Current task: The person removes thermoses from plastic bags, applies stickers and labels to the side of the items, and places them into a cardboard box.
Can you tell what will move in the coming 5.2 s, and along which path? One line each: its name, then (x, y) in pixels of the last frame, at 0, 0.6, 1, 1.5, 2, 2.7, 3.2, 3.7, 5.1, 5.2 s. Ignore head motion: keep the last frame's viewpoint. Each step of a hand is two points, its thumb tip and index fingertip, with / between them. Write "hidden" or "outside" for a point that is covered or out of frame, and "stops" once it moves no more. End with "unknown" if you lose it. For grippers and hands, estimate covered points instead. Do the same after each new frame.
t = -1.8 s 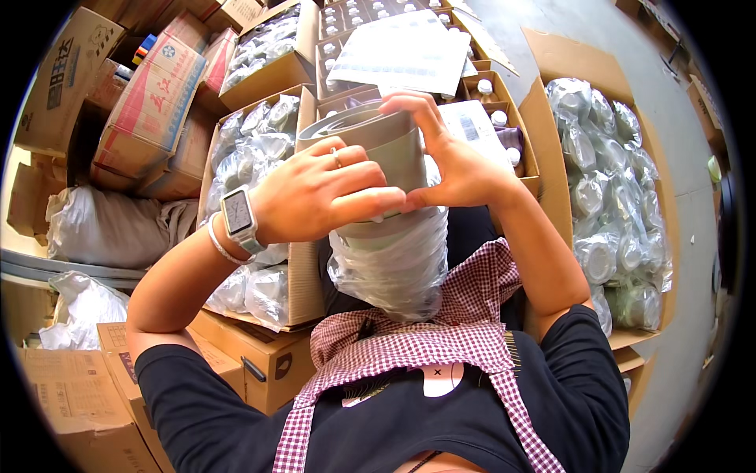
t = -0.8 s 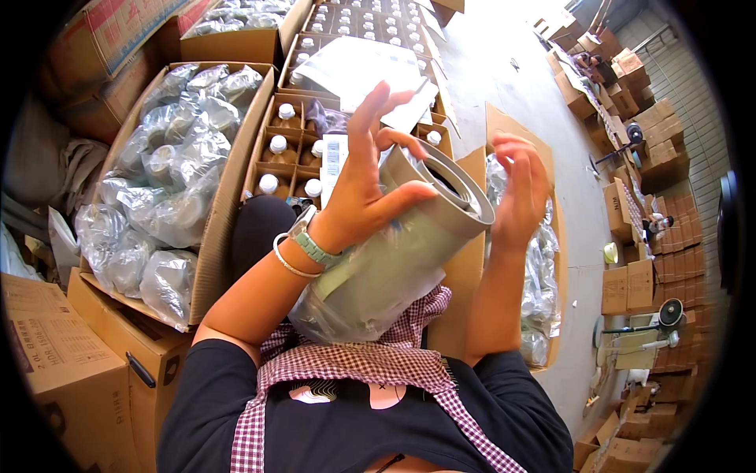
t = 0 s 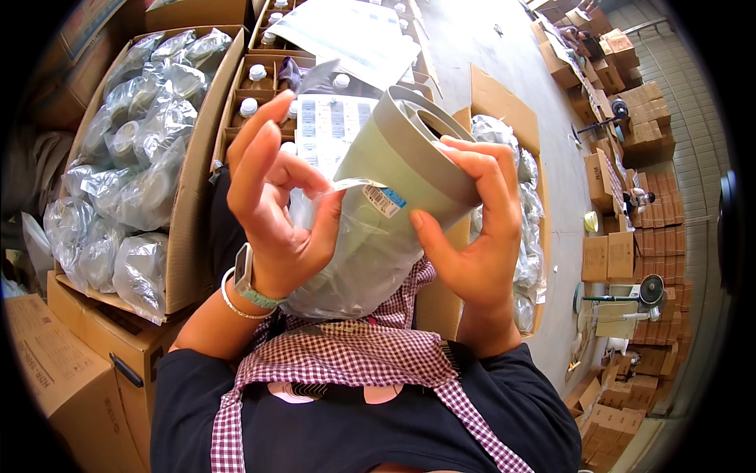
pale green thermos: (376, 210) (374, 205) (382, 211) (382, 215) (380, 205) (385, 213) (411, 202) (412, 186) (242, 140) (248, 137)
clear plastic bag: (343, 263) (316, 261) (351, 268) (355, 270) (366, 262) (349, 240) (370, 230) (439, 232) (300, 266) (303, 262)
sheet of barcode labels: (331, 130) (331, 130) (331, 130) (331, 130) (331, 130) (331, 130) (331, 130) (331, 130) (385, 137) (390, 139)
small blue and white barcode sticker: (384, 200) (378, 203) (381, 203) (378, 203) (337, 252) (241, 185) (220, 169) hidden hidden hidden
dark oblong brand sticker: (317, 78) (215, 84) (325, 91) (366, 103) (355, 175) (223, 174) (221, 186) hidden hidden hidden
left hand: (338, 186)/(266, 119) (254, 181)/(260, 108) (357, 192)/(371, 161) (358, 188)/(355, 179) (331, 233)/(313, 239) (218, 178)/(215, 168) (227, 222)/(220, 210) (367, 171)/(359, 151) (351, 168)/(353, 157) (353, 163)/(355, 157)
right hand: (429, 211)/(443, 155) (414, 215)/(435, 163) (417, 210)/(436, 159) (415, 208)/(436, 159) (414, 210)/(432, 160) (441, 206)/(464, 161) (445, 229)/(480, 179) (457, 131)/(467, 123) (375, 170)/(378, 162) (376, 168)/(380, 163)

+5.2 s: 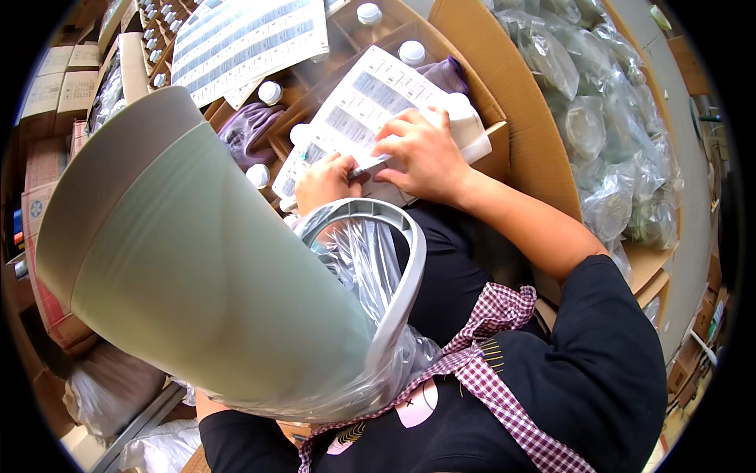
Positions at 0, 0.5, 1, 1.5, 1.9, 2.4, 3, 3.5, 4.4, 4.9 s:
pale green thermos: (234, 284) (228, 289) (236, 281) (264, 383) (286, 405) (277, 419) (279, 390) (282, 386) outside (337, 380)
clear plastic bag: (366, 343) (365, 346) (320, 376) (316, 430) (333, 436) (323, 449) (325, 430) (331, 430) outside (323, 381)
sheet of barcode labels: (369, 118) (367, 121) (320, 204) stops
grey and white barcode label: (373, 163) (359, 168) (380, 87) outside (245, 380) (240, 355) (236, 347) (241, 344) outside (330, 404)
left hand: (356, 178)/(352, 169) (357, 176)/(351, 173) (185, 197)/(216, 143) (123, 318)/(138, 270) (127, 365)/(153, 318) (190, 421)/(148, 314) (201, 360)/(149, 301) (257, 379)/(152, 299) outside (277, 404)/(277, 390)
right hand: (384, 167)/(384, 157) (373, 160)/(374, 164) (412, 85)/(413, 79) outside (240, 378)/(246, 372) (240, 347)/(248, 342) (226, 339)/(165, 266) (199, 320)/(176, 250) unknown

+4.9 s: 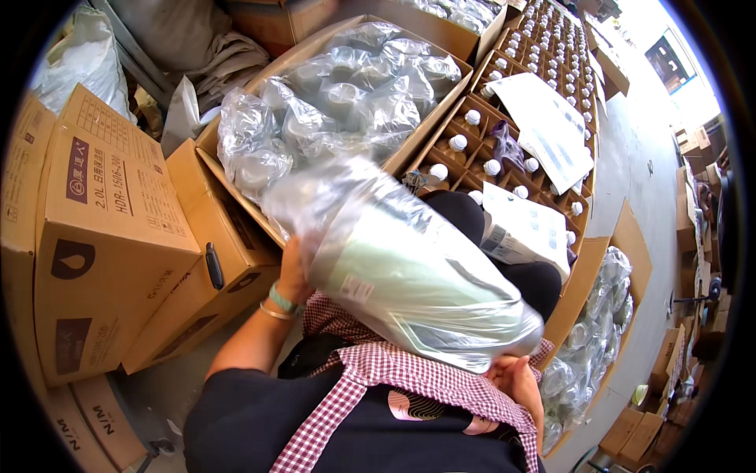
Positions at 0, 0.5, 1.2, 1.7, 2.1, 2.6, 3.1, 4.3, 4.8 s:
pale green thermos: (416, 281) (458, 265) (561, 195) (499, 124) (402, 56) (414, 62) (296, 79) (302, 104) (297, 85)
light blue thermos: hidden hidden (299, 121) (298, 116) (340, 134) (264, 91) (144, 48) (174, 52) (519, 115)
clear plastic bag: (402, 270) (447, 256) (537, 175) (466, 116) (388, 58) (403, 61) (295, 83) (302, 104) (297, 85)
clear plastic bag: hidden hidden (277, 100) (258, 97) (254, 94) (249, 90) (126, 64) (166, 76) (494, 117)
left hand: (312, 224)/(329, 220) (382, 277)/(387, 242) (303, 118)/(302, 115) (293, 107)/(294, 106) (316, 120)/(316, 119) (268, 64)/(271, 60) (119, 39)/(102, 42) (128, 116)/(136, 107) (401, 129)/(406, 105)
right hand: (510, 355)/(486, 364) (571, 312)/(526, 312) (585, 288)/(585, 266) (568, 198)/(562, 185) (471, 112)/(462, 104) (461, 115)/(455, 106) (327, 92)/(326, 88) (322, 124)/(326, 107) (609, 146)/(565, 85)

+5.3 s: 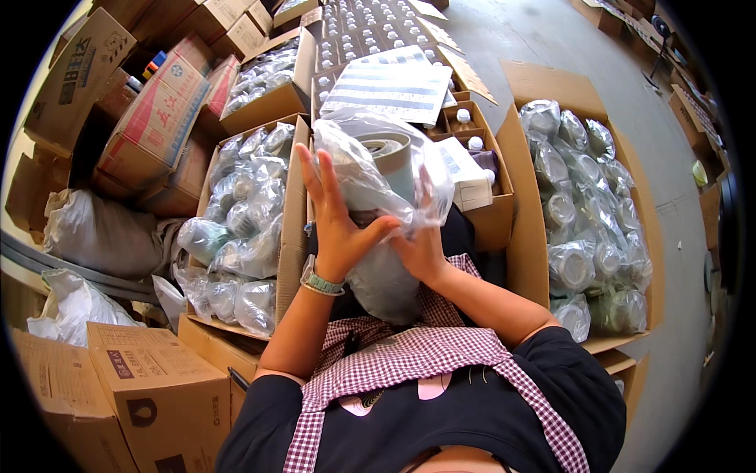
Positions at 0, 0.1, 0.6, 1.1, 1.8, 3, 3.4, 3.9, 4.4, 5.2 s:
light blue thermos: (384, 219) (375, 219) (372, 203) (378, 201) (379, 205) (373, 230) (395, 242) (405, 227) (457, 248) (451, 241)
clear plastic bag: (387, 201) (389, 248) (379, 264) (381, 251) (383, 251) (365, 281) (356, 266) (367, 281) (395, 296) (413, 276)
small blue and white barcode sticker: hidden hidden hidden hidden hidden hidden hidden (410, 189) (489, 214) (461, 192)
dark oblong brand sticker: (353, 195) (364, 213) (370, 192) (366, 189) (365, 192) (315, 103) (352, 93) (362, 131) (448, 147) (456, 118)
left hand: (399, 228)/(315, 150) (389, 247)/(318, 179) (330, 298)/(326, 249) (355, 183)/(373, 159) (351, 184)/(373, 166) (295, 161)/(308, 112) (418, 150)/(356, 105) (440, 249)/(372, 142) (458, 254)/(448, 161) (460, 207)/(467, 142)
right hand: (378, 241)/(392, 202) (392, 283)/(410, 231) (408, 183)/(390, 121) (384, 184)/(380, 123) (390, 187)/(378, 128) (441, 129)/(404, 153) (421, 181)/(445, 160) (449, 205)/(448, 155) (501, 218)/(517, 180) (476, 205)/(507, 183)

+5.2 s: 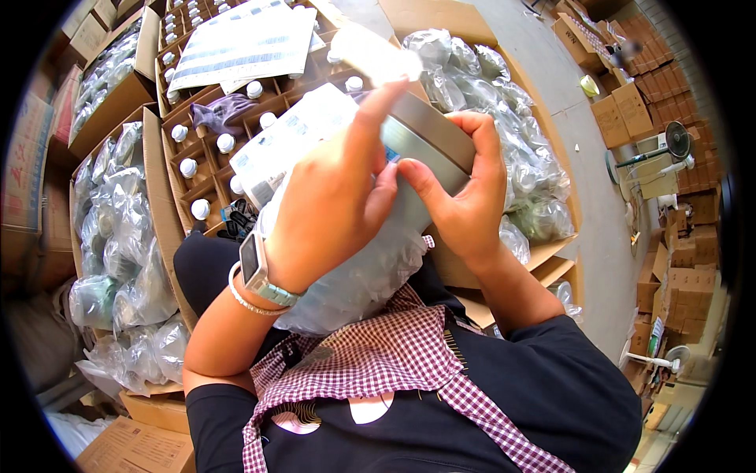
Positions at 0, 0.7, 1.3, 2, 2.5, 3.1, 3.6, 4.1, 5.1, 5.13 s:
light blue thermos: (384, 219) (377, 210) (371, 208) (357, 214) (355, 226) (366, 216) (330, 213) (258, 222) (236, 242) (236, 242)
clear plastic bag: (352, 278) (350, 266) (347, 265) (318, 253) (319, 266) (322, 253) (320, 285) (305, 257) stops
sheet of barcode labels: (289, 140) (289, 140) (289, 140) (289, 140) (289, 140) (289, 140) (289, 140) (308, 130) (294, 115) (294, 115)
small blue and white barcode sticker: (391, 156) (369, 155) (371, 146) hidden hidden hidden (340, 91) (300, 114) (266, 136) (266, 136)
dark oblong brand sticker: (372, 53) (334, 54) (295, 46) (231, 148) hidden hidden hidden hidden hidden hidden
left hand: (387, 172)/(397, 86) (362, 153)/(335, 66) (359, 144)/(316, 62) (215, 131)/(203, 126) (206, 230)/(202, 231) (238, 223)/(210, 191) (345, 93)/(356, 112) (106, 207)/(159, 203) (266, 143)/(262, 143) (266, 142)/(262, 144)
right hand: (406, 166)/(444, 131) (404, 160)/(440, 125) (404, 160)/(441, 123) (422, 175)/(454, 131) (447, 175)/(470, 135) (454, 186)/(474, 139) (403, 224)/(416, 165) (351, 139)/(344, 112) (283, 126)/(287, 120) (284, 126)/(287, 121)

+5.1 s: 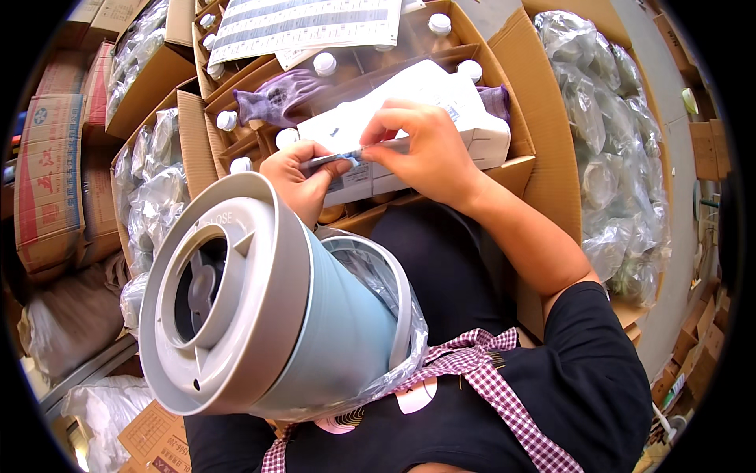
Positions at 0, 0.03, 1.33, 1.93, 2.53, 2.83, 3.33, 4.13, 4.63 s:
light blue thermos: (301, 313) (301, 314) (303, 382) (338, 394) (332, 391) (335, 395) (339, 388) outside (288, 413)
clear plastic bag: (384, 337) (384, 337) (326, 433) (354, 433) (352, 436) (355, 439) (364, 430) outside (268, 420)
sheet of barcode labels: (384, 124) (383, 125) (448, 177) stops
grey and white barcode label: (384, 148) (383, 149) (290, 361) (323, 359) (315, 343) (327, 329) (324, 350) hidden hidden
small blue and white barcode sticker: (343, 157) (342, 158) hidden (102, 302) (103, 298) (101, 309) (102, 330) outside hidden
left hand: (342, 166)/(336, 169) (343, 166)/(336, 170) (83, 287)/(186, 216) (99, 310)/(161, 268) (99, 307)/(162, 262) (98, 313)/(160, 274) (97, 336)/(149, 285) outside/(244, 463) (111, 452)/(92, 402)
right hand: (368, 153)/(373, 144) (369, 153)/(373, 145) (309, 357)/(323, 360) (343, 359)/(357, 355) (339, 340)/(359, 335) (363, 321)/(420, 235) (306, 272)/(296, 245) unknown

